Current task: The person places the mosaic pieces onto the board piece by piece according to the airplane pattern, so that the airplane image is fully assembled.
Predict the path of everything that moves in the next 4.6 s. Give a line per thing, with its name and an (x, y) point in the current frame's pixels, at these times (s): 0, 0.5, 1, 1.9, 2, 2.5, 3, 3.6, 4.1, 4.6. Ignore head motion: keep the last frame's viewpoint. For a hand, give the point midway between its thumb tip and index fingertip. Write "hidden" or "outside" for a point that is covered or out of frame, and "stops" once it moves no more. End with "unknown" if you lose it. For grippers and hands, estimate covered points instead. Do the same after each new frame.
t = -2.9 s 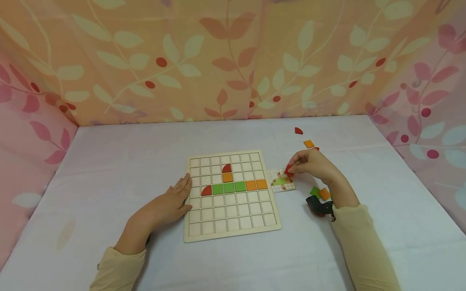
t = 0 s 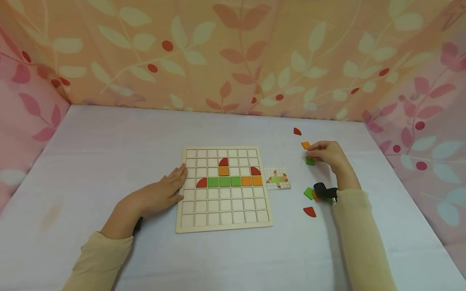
red quarter-circle tile: (312, 152) (311, 151) (310, 151) (304, 148) (301, 147) (283, 149) (258, 156) (231, 166) (204, 182) (190, 195)
right hand: (307, 151) (315, 149) (314, 151) (307, 145) (304, 145) (285, 146) (262, 153) (233, 165) (204, 182) (190, 192)

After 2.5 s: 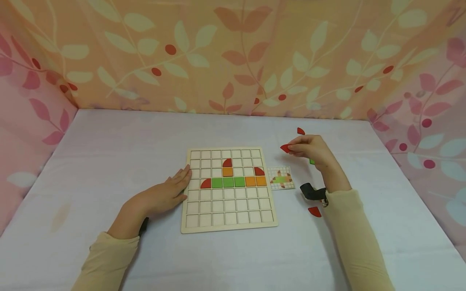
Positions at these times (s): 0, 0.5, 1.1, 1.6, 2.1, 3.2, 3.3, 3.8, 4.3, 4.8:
red quarter-circle tile: (286, 149) (262, 156) (235, 167) (209, 182) (194, 196) stops
right hand: (289, 146) (265, 154) (237, 165) (208, 183) (194, 193) (195, 193) (196, 193) (223, 187) (254, 184) (290, 186)

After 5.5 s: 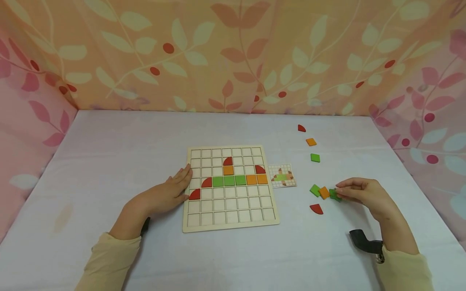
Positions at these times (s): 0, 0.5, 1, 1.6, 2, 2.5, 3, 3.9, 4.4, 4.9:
green square tile: (336, 194) (340, 196) (336, 195) (331, 191) (323, 187) (307, 184) (301, 183) (289, 185) (276, 187) (258, 192)
right hand: (337, 190) (340, 194) (335, 194) (331, 189) (324, 184) (308, 181) (302, 180) (288, 183) (275, 186) (258, 190)

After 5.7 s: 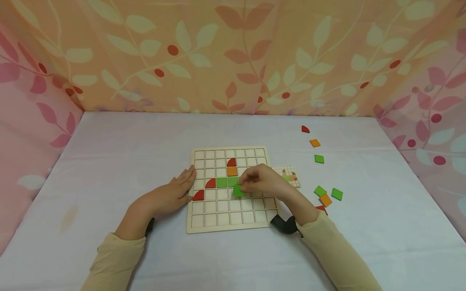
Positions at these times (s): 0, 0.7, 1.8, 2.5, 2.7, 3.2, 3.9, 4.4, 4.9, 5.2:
green square tile: (238, 191) (219, 192) (211, 194) stops
right hand: (239, 189) (219, 190) (211, 191) (212, 191) (212, 192) (218, 190) (256, 186) (277, 185) (291, 184) (302, 184)

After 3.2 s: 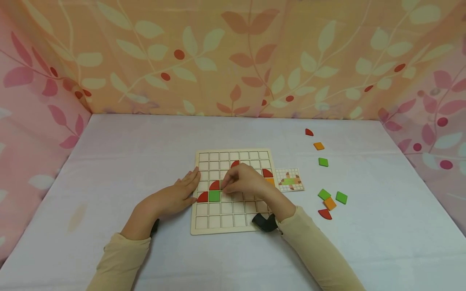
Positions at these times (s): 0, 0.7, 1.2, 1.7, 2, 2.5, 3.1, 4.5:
right hand: (222, 192) (260, 188) (281, 188) (295, 187) (306, 187) (320, 188) (324, 190) (322, 198)

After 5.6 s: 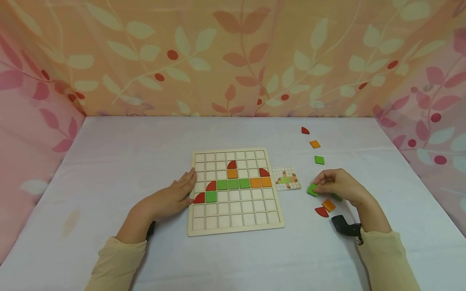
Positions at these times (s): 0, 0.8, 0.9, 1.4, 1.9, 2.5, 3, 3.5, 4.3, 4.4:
green square tile: (313, 190) (305, 188) (303, 188) (290, 186) (274, 182) (250, 183) (234, 189) (225, 196) stops
right hand: (315, 189) (305, 187) (303, 186) (290, 184) (273, 180) (251, 182) (234, 188) (224, 193) stops

